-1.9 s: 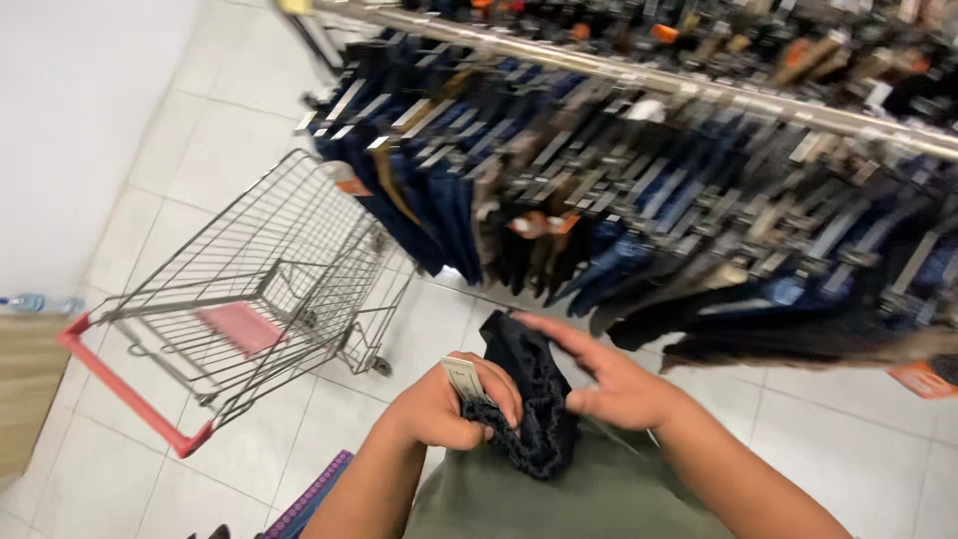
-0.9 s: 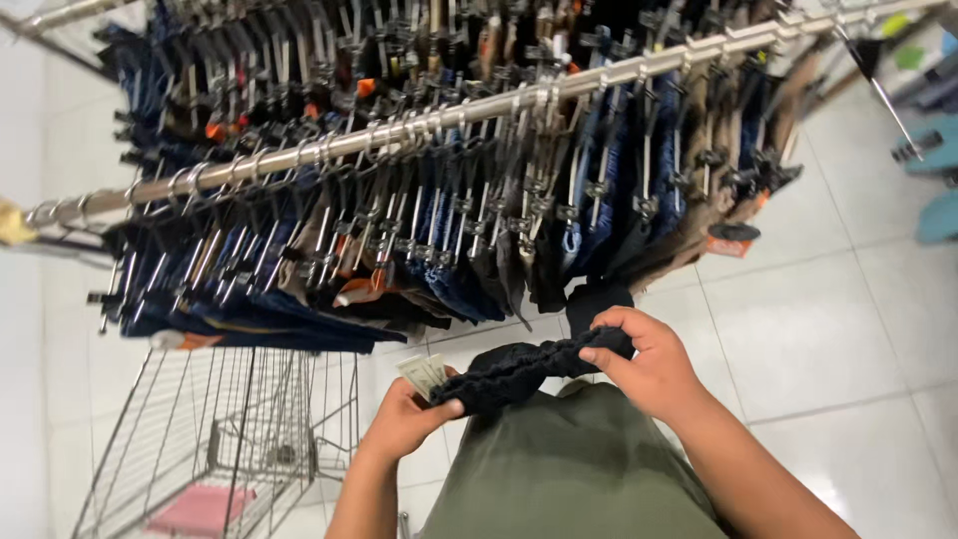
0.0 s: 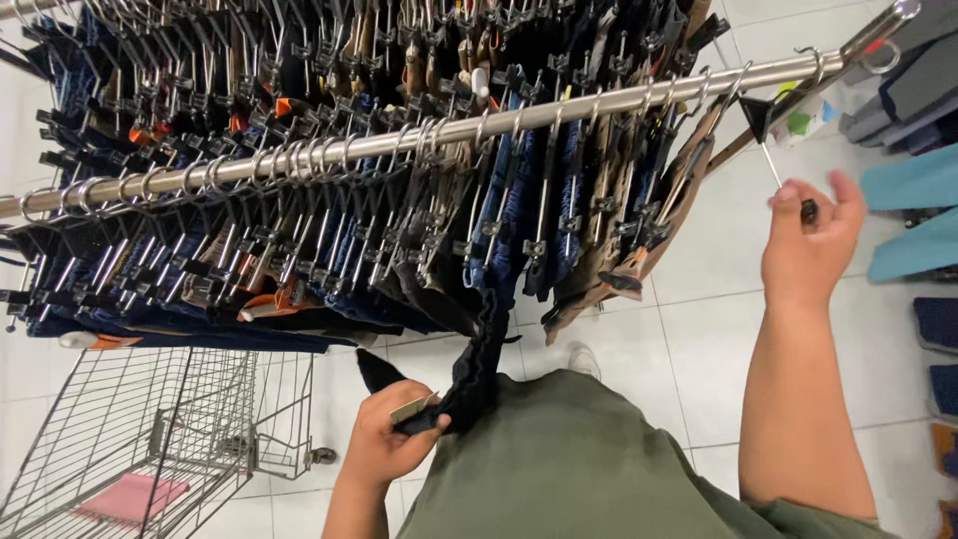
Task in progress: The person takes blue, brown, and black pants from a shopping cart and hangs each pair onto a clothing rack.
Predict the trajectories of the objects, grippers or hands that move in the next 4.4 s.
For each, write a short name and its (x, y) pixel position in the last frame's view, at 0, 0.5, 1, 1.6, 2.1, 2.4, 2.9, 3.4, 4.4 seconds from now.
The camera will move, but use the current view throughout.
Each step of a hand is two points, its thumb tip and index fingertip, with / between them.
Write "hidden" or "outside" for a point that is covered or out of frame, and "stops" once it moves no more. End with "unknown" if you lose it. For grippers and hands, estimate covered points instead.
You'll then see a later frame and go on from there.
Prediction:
black pants: (472, 379) (497, 374) (473, 378) (465, 385) (469, 374) (480, 361) (448, 406) (435, 398) (442, 392)
metal clip hanger with black clips: (757, 120) (795, 134) (853, 284) (544, 393) (544, 370) (521, 380) (508, 360) (489, 363) (505, 389)
left hand: (446, 414)/(435, 416) (451, 412)/(443, 412) (427, 413)/(431, 403) (408, 418)/(425, 412) (424, 413)/(427, 412) (448, 407)/(444, 392) (423, 412)/(428, 380) (370, 390)/(403, 401) (404, 441)/(406, 431)
right hand: (790, 192)/(827, 180) (850, 213)/(840, 214) outside (638, 389)/(676, 396) (612, 354)/(618, 324) (568, 385)/(567, 355) (483, 397)/(471, 343) (457, 476)/(433, 441) (473, 441)/(420, 431)

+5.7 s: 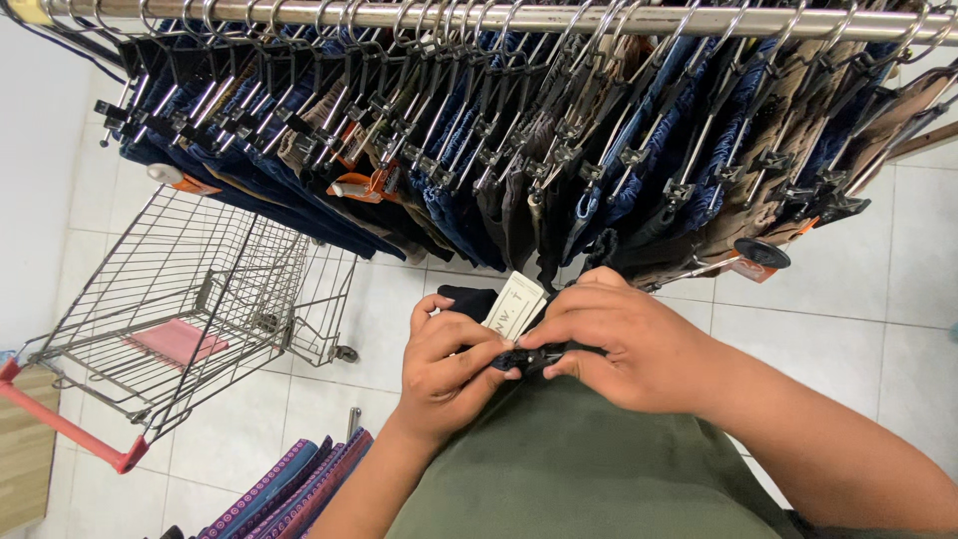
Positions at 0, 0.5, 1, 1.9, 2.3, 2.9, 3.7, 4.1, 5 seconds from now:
black pants: (531, 352) (567, 285) (572, 321) (564, 332) (573, 336) (563, 340) (556, 336) (552, 337) (548, 331)
metal clip hanger with black clips: (629, 307) (634, 323) (646, 432) (565, 297) (577, 304) (570, 306) (572, 305) (569, 308) (534, 302)
left hand: (518, 364)/(511, 350) (520, 363)/(510, 328) (480, 415)/(492, 385) (427, 314)/(430, 316) (441, 329)/(448, 312) (435, 339)/(442, 321) (445, 344)/(451, 331) (445, 347)/(450, 332) (448, 337)/(421, 304)
right hand: (541, 367)/(524, 346) (518, 373)/(499, 331) (753, 284)/(726, 260) (761, 348)/(671, 302) (755, 332)/(667, 314) (722, 326)/(653, 315) (706, 319)/(640, 309) (690, 320)/(624, 307) (626, 324)/(605, 313)

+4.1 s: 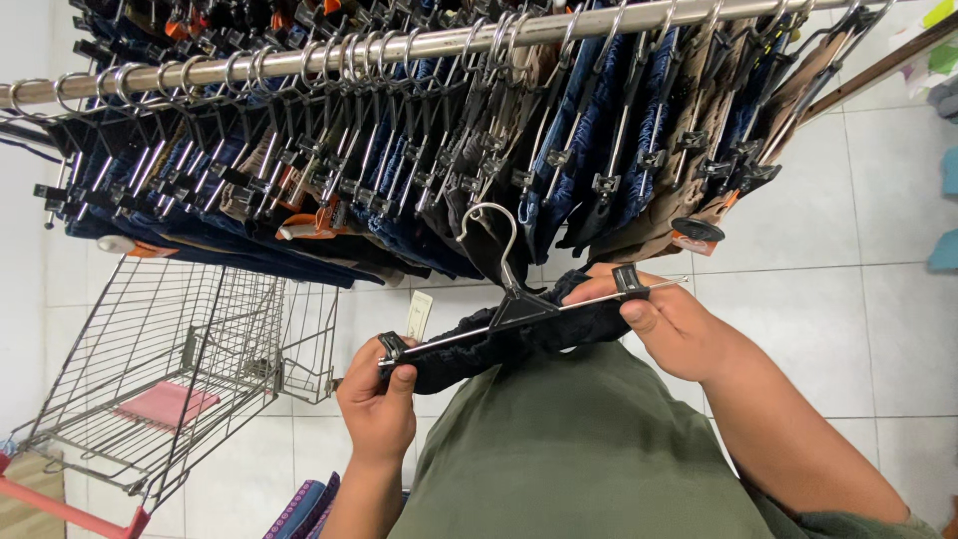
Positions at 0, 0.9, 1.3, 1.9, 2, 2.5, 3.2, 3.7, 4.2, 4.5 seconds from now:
black pants: (509, 341) (503, 337) (535, 351) (558, 338) (556, 338) (557, 342) (566, 346) (588, 334) (581, 332) (564, 325)
metal clip hanger with black clips: (521, 310) (485, 310) (499, 336) (506, 345) (505, 345) (496, 355) (496, 335) (520, 352) (509, 346) (500, 339)
left hand: (407, 369)/(414, 352) (411, 357)/(381, 329) (517, 383)/(530, 326) (553, 374)/(551, 333) (554, 373)/(553, 332) (548, 379)/(549, 339) (522, 342)/(535, 305) (543, 369)/(557, 339) (523, 357)/(543, 327) (445, 320)/(531, 300)
right hand: (629, 304)/(573, 300) (574, 317)/(555, 309) (539, 368)/(542, 357) (575, 350)/(565, 358) (576, 351)/(556, 349) (580, 356)/(557, 355) (587, 357)/(581, 339) (608, 370)/(605, 357) (581, 361)/(583, 345) (543, 359)/(547, 346)

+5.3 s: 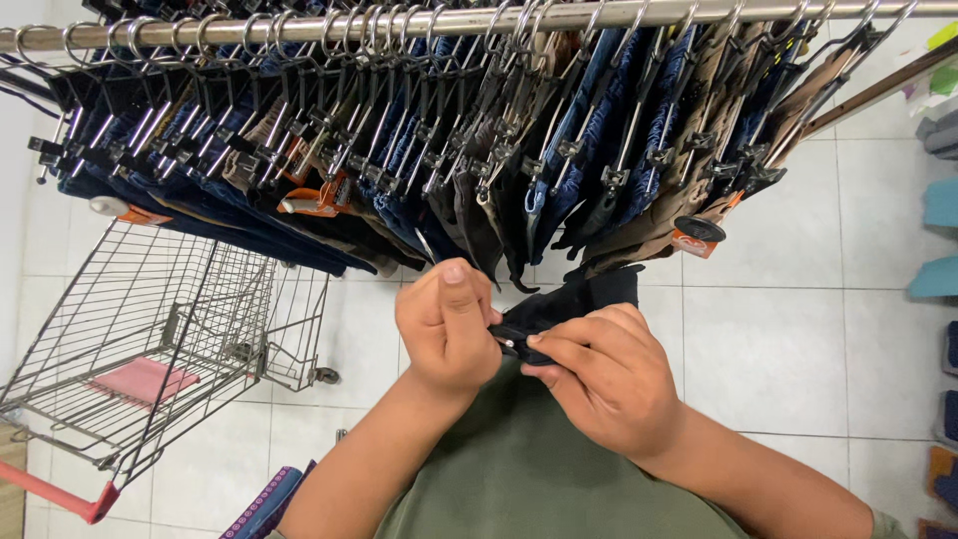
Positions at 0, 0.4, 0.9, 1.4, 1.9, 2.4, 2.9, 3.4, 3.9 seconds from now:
black pants: (554, 311) (549, 313) (557, 319) (608, 317) (723, 369) (902, 391) (928, 221) (841, 99) (763, 170)
metal clip hanger with black clips: (486, 322) (497, 329) (514, 329) (549, 323) (740, 384) outside (936, 204) (853, 92) (843, 101)
left hand: (452, 269)/(487, 320) (461, 281)/(496, 327) (478, 284)/(512, 337) (622, 348)/(608, 329) (623, 378)/(617, 330) (839, 180)/(840, 163) (728, 154)/(716, 138) (790, 139)/(766, 134) (741, 277)/(735, 243)
right hand: (530, 360)/(534, 344) (542, 353)/(548, 329) (538, 348)/(543, 340) (591, 353)/(578, 322) (825, 438)/(801, 415) outside outside (847, 131)/(877, 116) (714, 242)/(713, 261)

